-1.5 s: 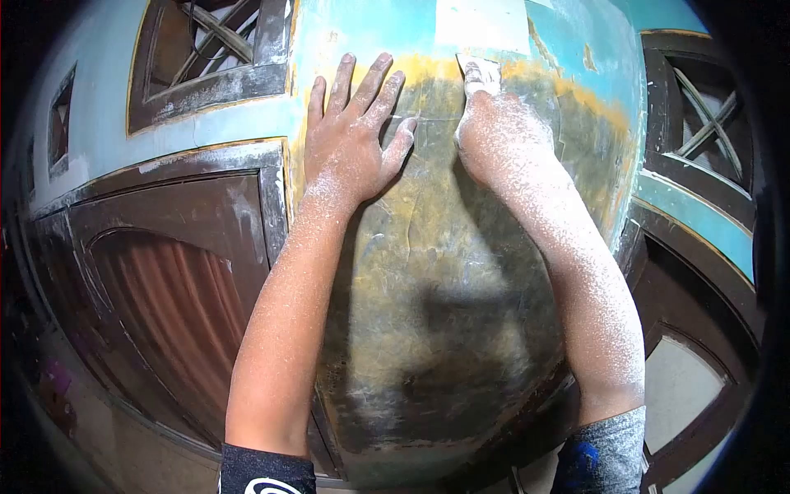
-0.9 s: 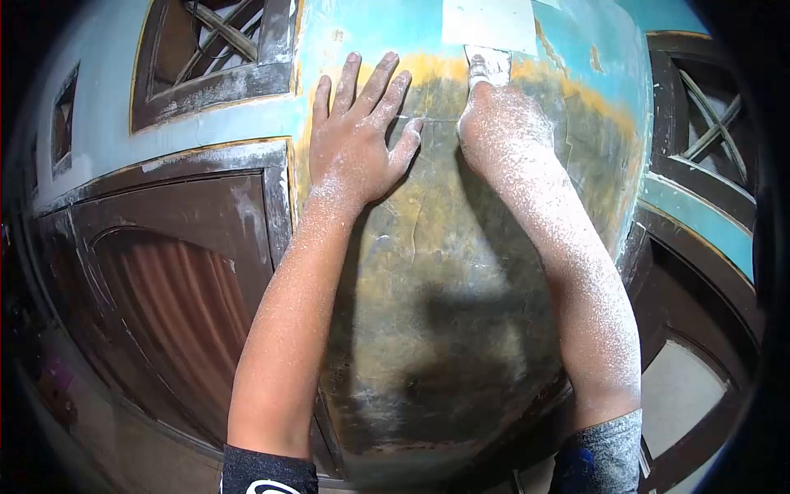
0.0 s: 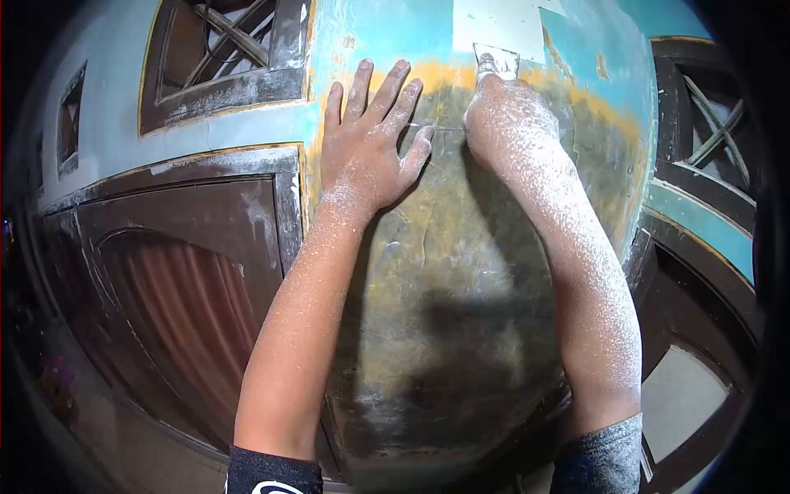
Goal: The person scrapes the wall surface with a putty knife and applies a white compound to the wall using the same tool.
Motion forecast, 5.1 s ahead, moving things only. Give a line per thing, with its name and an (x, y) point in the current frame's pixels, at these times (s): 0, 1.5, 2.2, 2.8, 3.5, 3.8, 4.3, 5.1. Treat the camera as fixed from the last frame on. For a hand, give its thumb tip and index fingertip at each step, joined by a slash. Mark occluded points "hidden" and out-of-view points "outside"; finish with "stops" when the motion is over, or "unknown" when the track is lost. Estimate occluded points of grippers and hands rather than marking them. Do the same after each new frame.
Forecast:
metal putty knife: (496, 65) (497, 54) (498, 50) (498, 49) (481, 48) (477, 46) (478, 47) (484, 45)
right hand: (485, 115)/(489, 98) (495, 98)/(491, 68) (500, 93)/(494, 67) (502, 86)/(499, 74) (497, 79)/(489, 59) (492, 84)/(487, 67) (488, 90)/(484, 66) (497, 90)/(489, 68)

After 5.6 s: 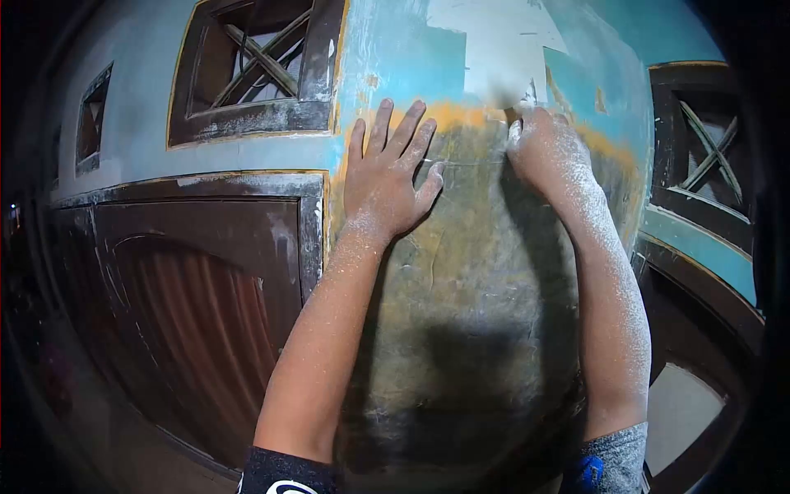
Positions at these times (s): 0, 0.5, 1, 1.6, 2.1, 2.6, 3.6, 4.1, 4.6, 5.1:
metal putty knife: (520, 101) (509, 124) (509, 117) (508, 104) (515, 129) (506, 124) (505, 122) (503, 112) (505, 106) (501, 100)
right hand: (523, 132)/(526, 121) (508, 153)/(509, 141) (507, 142)/(511, 143) (506, 123)/(517, 123) (515, 164)/(513, 131) (502, 156)/(502, 123) (503, 154)/(502, 142) (501, 144)/(501, 138) (503, 134)/(503, 124) (501, 129)/(508, 120)

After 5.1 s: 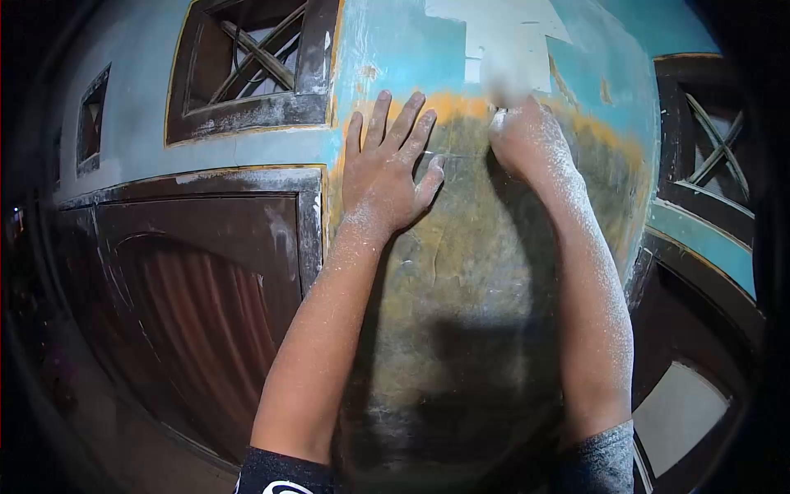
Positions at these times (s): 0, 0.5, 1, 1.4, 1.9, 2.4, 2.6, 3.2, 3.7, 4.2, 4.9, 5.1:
metal putty knife: (504, 90) (530, 123) (524, 110) (522, 109) (515, 97) (524, 106) (554, 106) (567, 111) (562, 98) (560, 91) (558, 98) (556, 103)
right hand: (504, 120)/(511, 111) (535, 162)/(531, 135) (523, 143)/(524, 132) (519, 142)/(518, 129) (518, 124)/(519, 114) (525, 133)/(521, 123) (551, 127)/(549, 117) (569, 134)/(567, 129) (566, 124)/(563, 113) (563, 111)/(562, 106) (563, 122)/(559, 115) (560, 130)/(556, 121)

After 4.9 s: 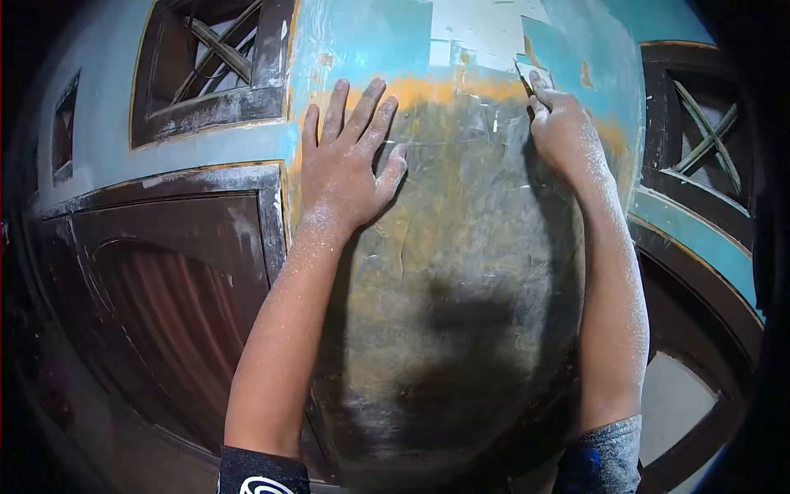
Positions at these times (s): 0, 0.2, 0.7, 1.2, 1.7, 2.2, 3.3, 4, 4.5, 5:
metal putty knife: (535, 80) (531, 86) (529, 96) (523, 85) (515, 76) (508, 69) (491, 64) (482, 62) stops
right hand: (539, 106)/(535, 99) (535, 114)/(531, 105) (528, 121)/(528, 120) (524, 114)/(522, 103) (520, 107)/(517, 97) (510, 96)/(513, 91) (494, 96)/(496, 87) (486, 84)/(485, 75) (480, 86)/(490, 89) (481, 94)/(482, 88)

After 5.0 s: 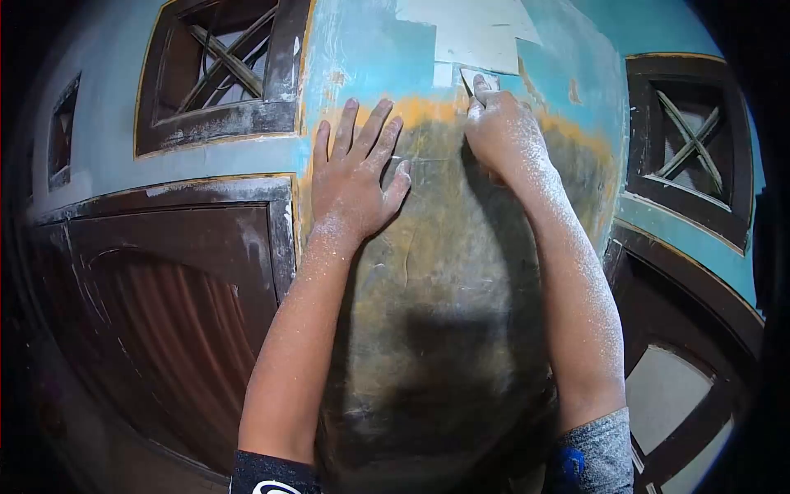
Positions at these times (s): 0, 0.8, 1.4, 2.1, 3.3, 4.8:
metal putty knife: (479, 85) (515, 74) (506, 110) (477, 93) (469, 82) (462, 82)
right hand: (480, 113)/(480, 107) (513, 92)/(513, 85) (504, 132)/(504, 125) (475, 122)/(475, 122) (466, 113)/(466, 110) (466, 101)/(469, 99)

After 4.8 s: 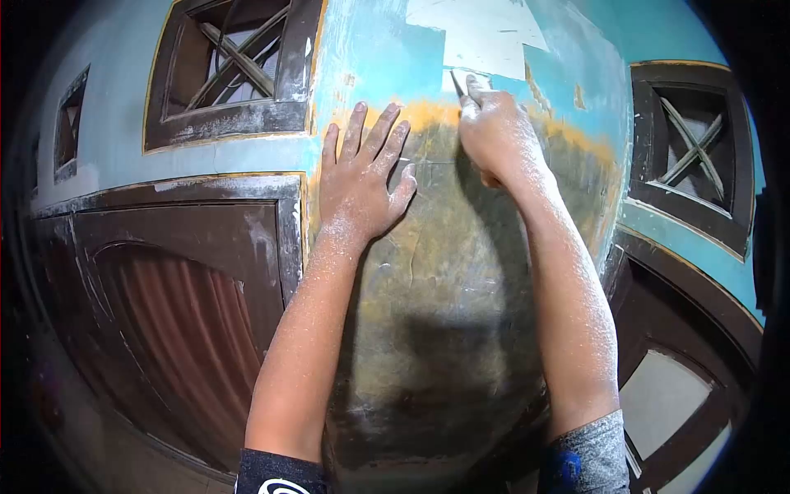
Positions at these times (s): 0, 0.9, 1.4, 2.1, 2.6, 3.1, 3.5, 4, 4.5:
metal putty knife: (470, 86) (562, 75) (557, 71) (559, 67) (490, 14) (480, 13) outside (494, 13) (498, 10)
left hand: (405, 171)/(403, 125) (419, 109)/(416, 67) unknown
right hand: (473, 106)/(477, 104) (565, 89)/(561, 77) (557, 92)/(553, 84) (560, 83)/(556, 69) (509, 45)/(507, 44) (498, 54)/(497, 47) (508, 52)/(507, 46) (501, 27)/(495, 23) (500, 22)/(492, 21)

